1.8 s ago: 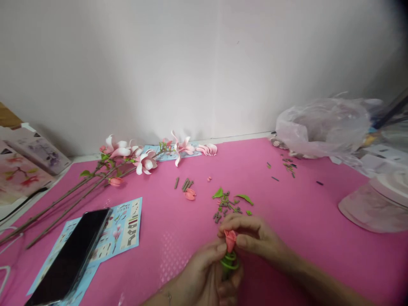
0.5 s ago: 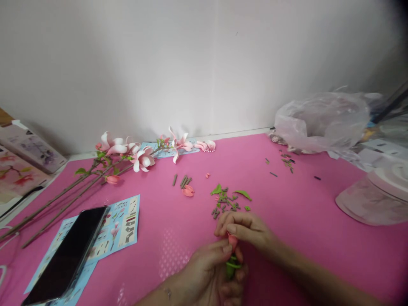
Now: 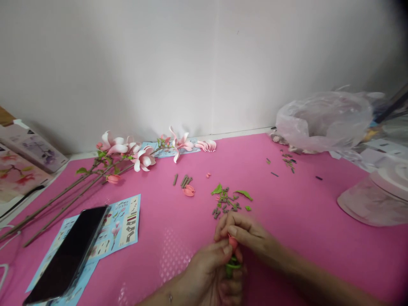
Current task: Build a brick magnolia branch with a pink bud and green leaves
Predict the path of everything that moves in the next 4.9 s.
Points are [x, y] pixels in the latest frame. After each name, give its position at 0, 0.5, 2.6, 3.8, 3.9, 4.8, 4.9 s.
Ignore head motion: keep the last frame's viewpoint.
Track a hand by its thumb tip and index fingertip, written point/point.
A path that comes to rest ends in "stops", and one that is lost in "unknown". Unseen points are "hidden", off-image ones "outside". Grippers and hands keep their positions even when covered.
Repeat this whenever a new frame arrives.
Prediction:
brick branch with pink bud and green calyx: [233, 263] [232, 255] [227, 250] stops
left hand: [236, 242]/[238, 257] [234, 233]/[240, 248] [225, 231]/[235, 248] [225, 233]/[230, 250] [224, 232]/[230, 247] stops
right hand: [227, 228]/[225, 240] [227, 223]/[212, 235] unknown

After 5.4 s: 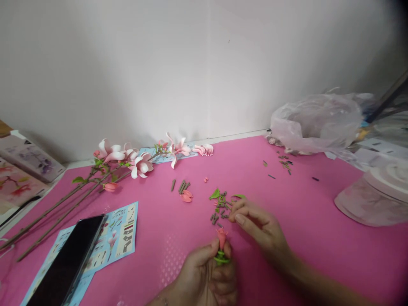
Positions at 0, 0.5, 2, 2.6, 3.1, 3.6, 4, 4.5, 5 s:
brick branch with pink bud and green calyx: [221, 258] [220, 258] [229, 272] stops
left hand: [221, 239]/[227, 253] [219, 240]/[228, 256] [226, 254]/[237, 271] [226, 250]/[241, 268] [231, 254]/[239, 270] [228, 250]/[239, 269] [230, 253]/[242, 269] [232, 252]/[240, 271] [230, 253]/[238, 271]
right hand: [236, 214]/[233, 225] [234, 211]/[231, 223] [236, 243]/[222, 238] [235, 241]/[222, 236] [236, 254]/[227, 247] [234, 244]/[224, 240] [234, 251]/[227, 245] [231, 247]/[227, 245] [231, 247]/[224, 244]

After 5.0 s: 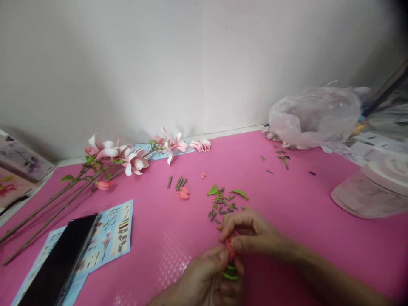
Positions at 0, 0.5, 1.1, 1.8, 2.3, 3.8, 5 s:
brick branch with pink bud and green calyx: [230, 271] [227, 265] [225, 250] [231, 237] [200, 224] [208, 224] [184, 217]
left hand: [229, 251]/[237, 269] [224, 244]/[236, 262] [223, 239]/[235, 240] [236, 258]/[248, 255] [205, 226]/[212, 211] [233, 263]/[216, 210] [211, 230]/[208, 226]
right hand: [230, 245]/[223, 242] [228, 227]/[217, 228] [227, 229]/[223, 220] [244, 208]/[241, 204] [245, 189]/[237, 185] [231, 198]/[228, 202] [242, 199]/[241, 202]

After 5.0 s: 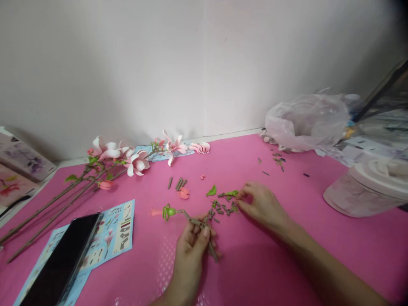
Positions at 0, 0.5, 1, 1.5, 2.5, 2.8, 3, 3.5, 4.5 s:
brick branch with pink bud and green calyx: [185, 215] [190, 215] [192, 213] [192, 215] [197, 219] [197, 221] [198, 222] [194, 220] [185, 216]
small brown stem connector: hidden [232, 201] [221, 214] [218, 224] [218, 231] [219, 233] [219, 234] [217, 233] [208, 223]
left hand: [210, 226]/[208, 224] [218, 231]/[218, 227] [219, 230]/[219, 225] [217, 229]/[217, 234] [223, 236]/[226, 236] [222, 238]/[226, 243] [223, 238]/[226, 245] [219, 236]/[224, 242] [211, 226]/[209, 225]
right hand: [239, 199]/[238, 202] [236, 201]/[237, 207] [225, 214]/[222, 216] [221, 220]/[224, 225] [225, 225]/[227, 233] [226, 226]/[226, 235] [225, 229]/[226, 237] [225, 229]/[225, 236] [243, 189]/[240, 194]

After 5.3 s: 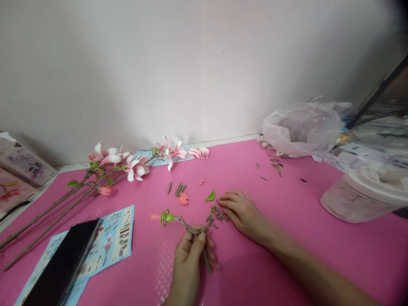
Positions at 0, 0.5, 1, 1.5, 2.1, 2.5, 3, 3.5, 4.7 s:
brick branch with pink bud and green calyx: [183, 222] [183, 221] [184, 222] [183, 222] [187, 223] [188, 223] [189, 223] [190, 227] [179, 228]
small brown stem connector: [204, 229] [204, 229] [204, 230] [204, 229] [211, 231] [212, 232] [212, 232] [212, 236] [204, 233]
small brown stem joint: hidden hidden hidden [235, 192] [218, 225] [218, 227] [218, 226] [218, 232] [207, 230]
left hand: [207, 231]/[207, 234] [206, 230]/[207, 235] [207, 230]/[209, 236] [207, 231]/[208, 234] [214, 236]/[217, 242] [215, 236]/[218, 245] [217, 236]/[219, 244] [217, 240]/[220, 242] [205, 231]/[200, 242]
right hand: [224, 208]/[217, 204] [218, 218]/[211, 218] [217, 223]/[214, 224] [237, 195]/[236, 195] [222, 222]/[219, 225] [221, 224]/[218, 224] [220, 225]/[218, 228] [220, 230]/[218, 234] [236, 206]/[233, 206]

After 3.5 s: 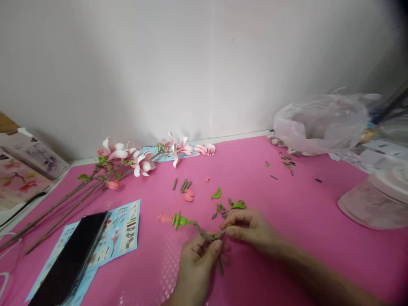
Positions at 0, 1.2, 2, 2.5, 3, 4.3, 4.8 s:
brick branch with pink bud and green calyx: [195, 224] [184, 225] [185, 223] stops
small brown stem connector: [218, 235] [209, 232] hidden hidden hidden hidden hidden
small brown stem joint: [224, 232] [213, 229] [215, 230] [218, 233] [220, 235] stops
short brown stem peg: hidden hidden [231, 209] [224, 225] [225, 233] stops
left hand: [223, 240]/[226, 242] [211, 230]/[205, 240] [216, 230]/[215, 231] [222, 233]/[220, 237] [224, 234]/[222, 241] [223, 235]/[220, 239] [221, 233]/[216, 239]
right hand: [226, 230]/[224, 233] [244, 205]/[240, 206] [233, 209]/[233, 213] [229, 222]/[226, 225] [228, 229]/[224, 235] [223, 230]/[226, 237] [237, 205]/[234, 214]

